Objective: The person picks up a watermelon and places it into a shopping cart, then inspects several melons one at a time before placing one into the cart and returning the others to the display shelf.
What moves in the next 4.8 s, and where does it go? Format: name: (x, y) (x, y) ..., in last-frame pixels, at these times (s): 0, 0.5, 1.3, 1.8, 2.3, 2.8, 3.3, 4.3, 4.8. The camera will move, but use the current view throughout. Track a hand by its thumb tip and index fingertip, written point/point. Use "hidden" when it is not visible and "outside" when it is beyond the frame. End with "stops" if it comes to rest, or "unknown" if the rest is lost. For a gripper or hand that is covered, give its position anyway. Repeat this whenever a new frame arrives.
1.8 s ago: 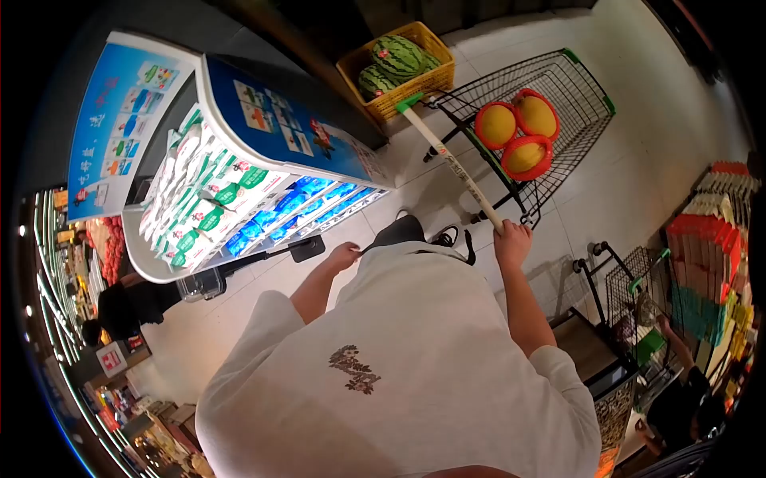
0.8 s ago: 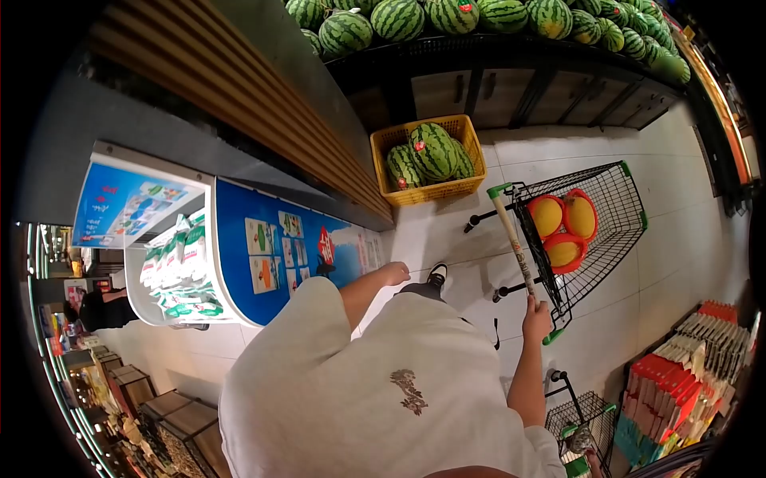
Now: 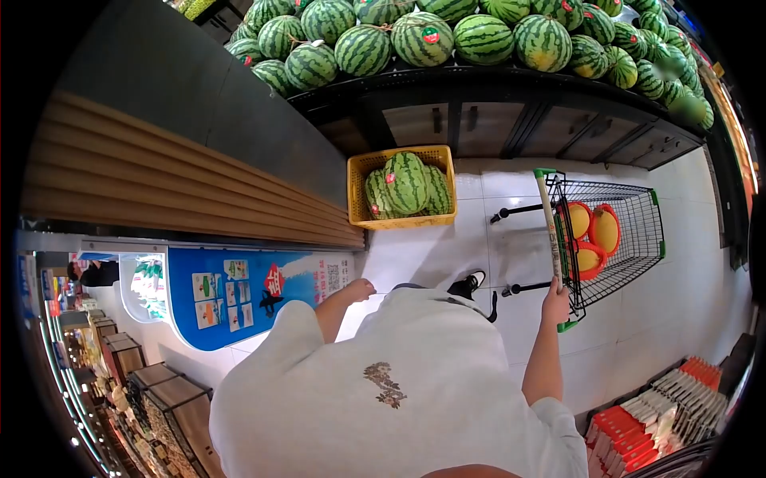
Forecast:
wire shopping cart with green trim: (595, 237) (650, 179) (649, 120) (671, 119) (691, 119) (695, 116) (696, 112) (714, 132) (712, 135)
left hand: (375, 293)/(372, 292) (451, 233)/(446, 234) (520, 71)/(520, 73) (546, 93)/(546, 97) (624, 69)/(621, 69) (666, 57)/(665, 56) (670, 42)/(669, 42) unknown
right hand: (555, 279)/(556, 295) (626, 204)/(627, 220) (636, 141)/(636, 153) (658, 130)/(657, 144) (674, 120)/(675, 130) (682, 118)/(682, 127) (684, 116)/(684, 122) (700, 133)/(698, 138) (698, 138)/(698, 143)

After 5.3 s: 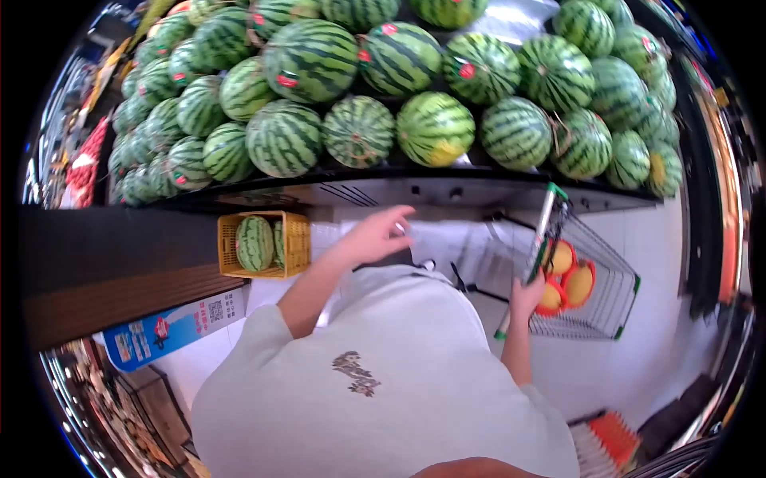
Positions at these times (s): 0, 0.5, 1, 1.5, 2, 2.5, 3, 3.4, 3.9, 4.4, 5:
wire shopping cart with green trim: (572, 277) (576, 260) stops
round watermelon with yellow patch: (434, 129) (434, 129) (434, 129) (434, 129) (441, 126) (444, 125) (443, 121) (448, 117) (445, 117) (445, 121) (442, 130)
left hand: (409, 243)/(411, 213) (425, 152)/(428, 126) (408, 76)/(417, 60) (429, 76)/(429, 56) (458, 76)/(431, 59) (455, 77)/(429, 67) (473, 83)/(450, 89) (494, 96)/(473, 98) (494, 95)/(470, 96) (484, 74)/(473, 86) (473, 80)/(451, 65)
right hand: (520, 280)/(539, 272) (426, 122)/(451, 80) (430, 68)/(450, 47) (494, 50)/(516, 40) (457, 94)/(485, 90) (466, 90)/(476, 96) (489, 97)/(487, 108) (526, 144)/(512, 134) (515, 126)/(508, 127) (510, 100)/(494, 104) (501, 99)/(486, 97)

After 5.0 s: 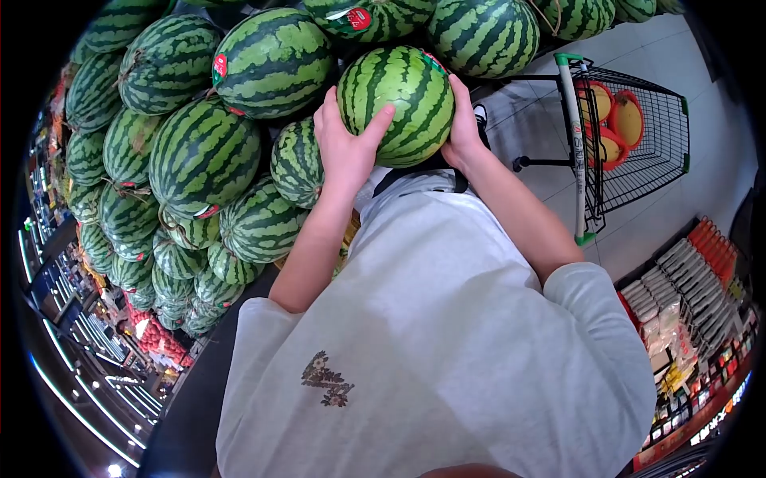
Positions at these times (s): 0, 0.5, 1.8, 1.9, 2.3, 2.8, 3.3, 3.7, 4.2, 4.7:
round watermelon with yellow patch: (395, 105) (409, 122) (586, 189) (613, 206) (651, 237) (673, 272) (685, 270) (671, 218) (636, 190) (656, 138)
left hand: (388, 109)/(334, 93) (384, 161)/(329, 113) (579, 330)/(586, 256) (618, 356)/(633, 293) (651, 387)/(666, 331) (677, 409)/(691, 360) (693, 388)/(710, 340) (725, 277)/(718, 266) (721, 193)/(716, 165) (712, 134)/(701, 137)
right hand: (453, 79)/(425, 79) (456, 94)/(417, 95) (636, 263)/(617, 226) (658, 290)/(651, 259) (688, 373)/(684, 345) (672, 369)/(679, 363) (694, 410)/(710, 382) (715, 294)/(715, 275) (700, 206)/(697, 189) (710, 176)/(703, 161)

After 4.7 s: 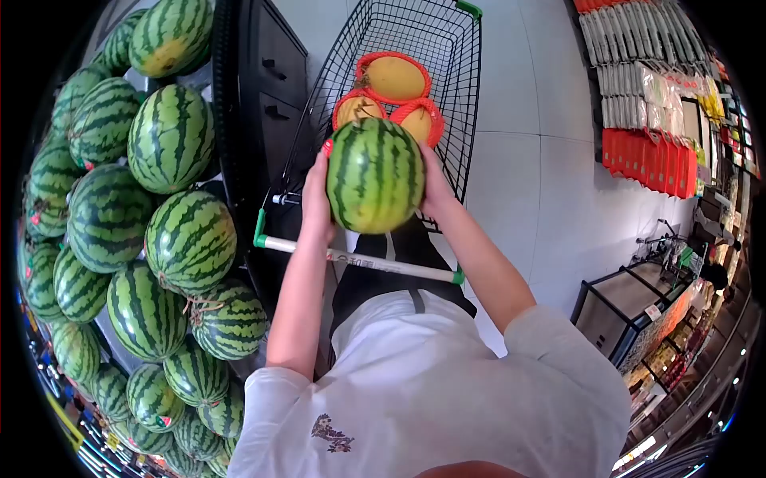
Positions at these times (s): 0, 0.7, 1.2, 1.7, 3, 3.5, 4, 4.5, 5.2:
wire shopping cart with green trim: (395, 110) (395, 110) (395, 110) (395, 110) (408, 180) (413, 151) (423, 102) (405, 42) outside
round watermelon with yellow patch: (375, 174) (406, 81) (404, 81) (400, 72) (403, 113) stops
left hand: (317, 157)/(341, 158) (385, 64)/(379, 77) (382, 71)/(375, 84) (395, 95)/(387, 95) (395, 397)/(388, 384) (421, 375)/(406, 374) (465, 279)/(455, 284) (430, 141)/(421, 128) outside
right hand: (423, 146)/(395, 150) (430, 70)/(420, 73) (421, 64)/(421, 70) (403, 65)/(424, 54) (483, 362)/(480, 354) (535, 333)/(533, 329) (581, 230)/(578, 225) (560, 87)/(567, 80) outside

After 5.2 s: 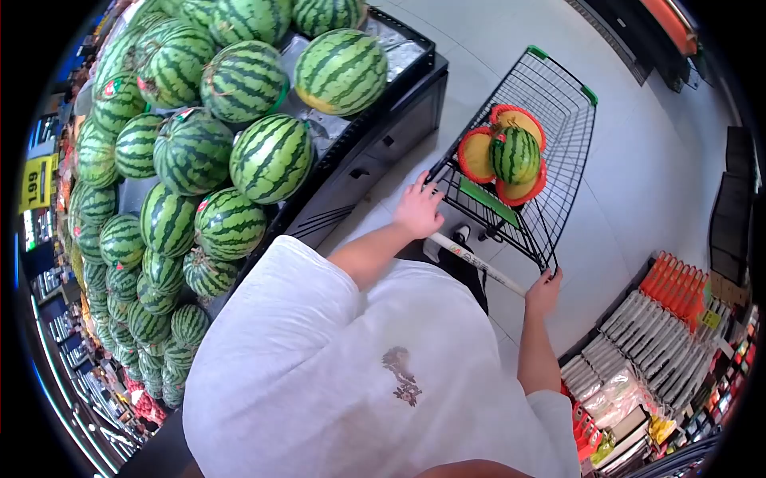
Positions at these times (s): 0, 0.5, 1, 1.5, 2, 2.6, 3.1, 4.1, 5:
wire shopping cart with green trim: (519, 158) (557, 101) (545, 54) (520, 17) outside (462, 166) (422, 366) (452, 349) (416, 308)
left hand: (437, 217)/(438, 196) (538, 144)/(531, 126) (553, 89)/(543, 76) (520, 29)/(508, 21) outside (348, 266)/(347, 240) (293, 419)/(299, 408) (322, 412)/(329, 407) (300, 401)/(303, 390)
right hand: (547, 270)/(557, 269) (624, 178)/(630, 175) (628, 110)/(626, 107) (586, 48)/(588, 44) outside (461, 300)/(480, 289) (345, 449)/(364, 453) (378, 452)/(404, 447) (394, 446)/(403, 443)

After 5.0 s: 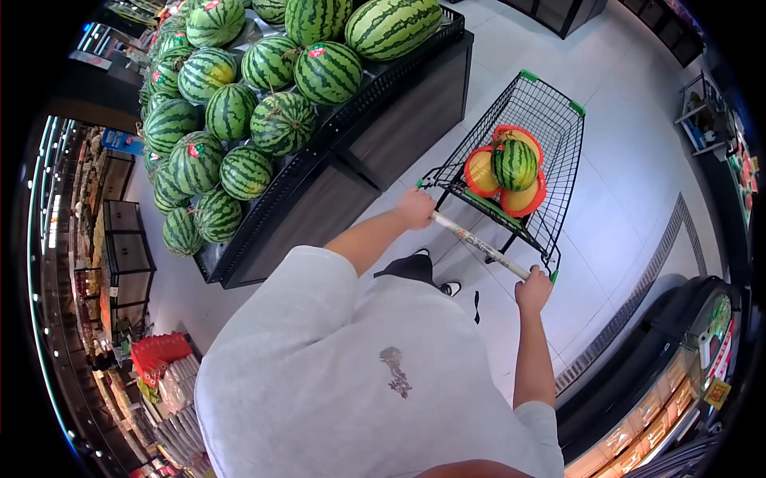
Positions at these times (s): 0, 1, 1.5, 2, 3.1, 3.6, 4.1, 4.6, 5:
wire shopping cart with green trim: (515, 170) (554, 161) (526, 218) (495, 211) (506, 179) (481, 160) (482, 150) (469, 189) (365, 347)
left hand: (423, 224)/(430, 209) (485, 213)/(482, 210) (449, 237)/(451, 225) (416, 226)/(418, 214) (462, 217)/(447, 206) (431, 201)/(428, 186) (346, 124)/(325, 116) (297, 155)/(269, 134) (215, 356)/(196, 336)
right hand: (522, 284)/(532, 275) (572, 269)/(576, 261) (497, 307)/(500, 305) (462, 286)/(463, 287) (504, 250)/(514, 260) (482, 223)/(496, 230) (492, 212)/(507, 219) (481, 264)/(495, 267) (364, 393)/(380, 393)

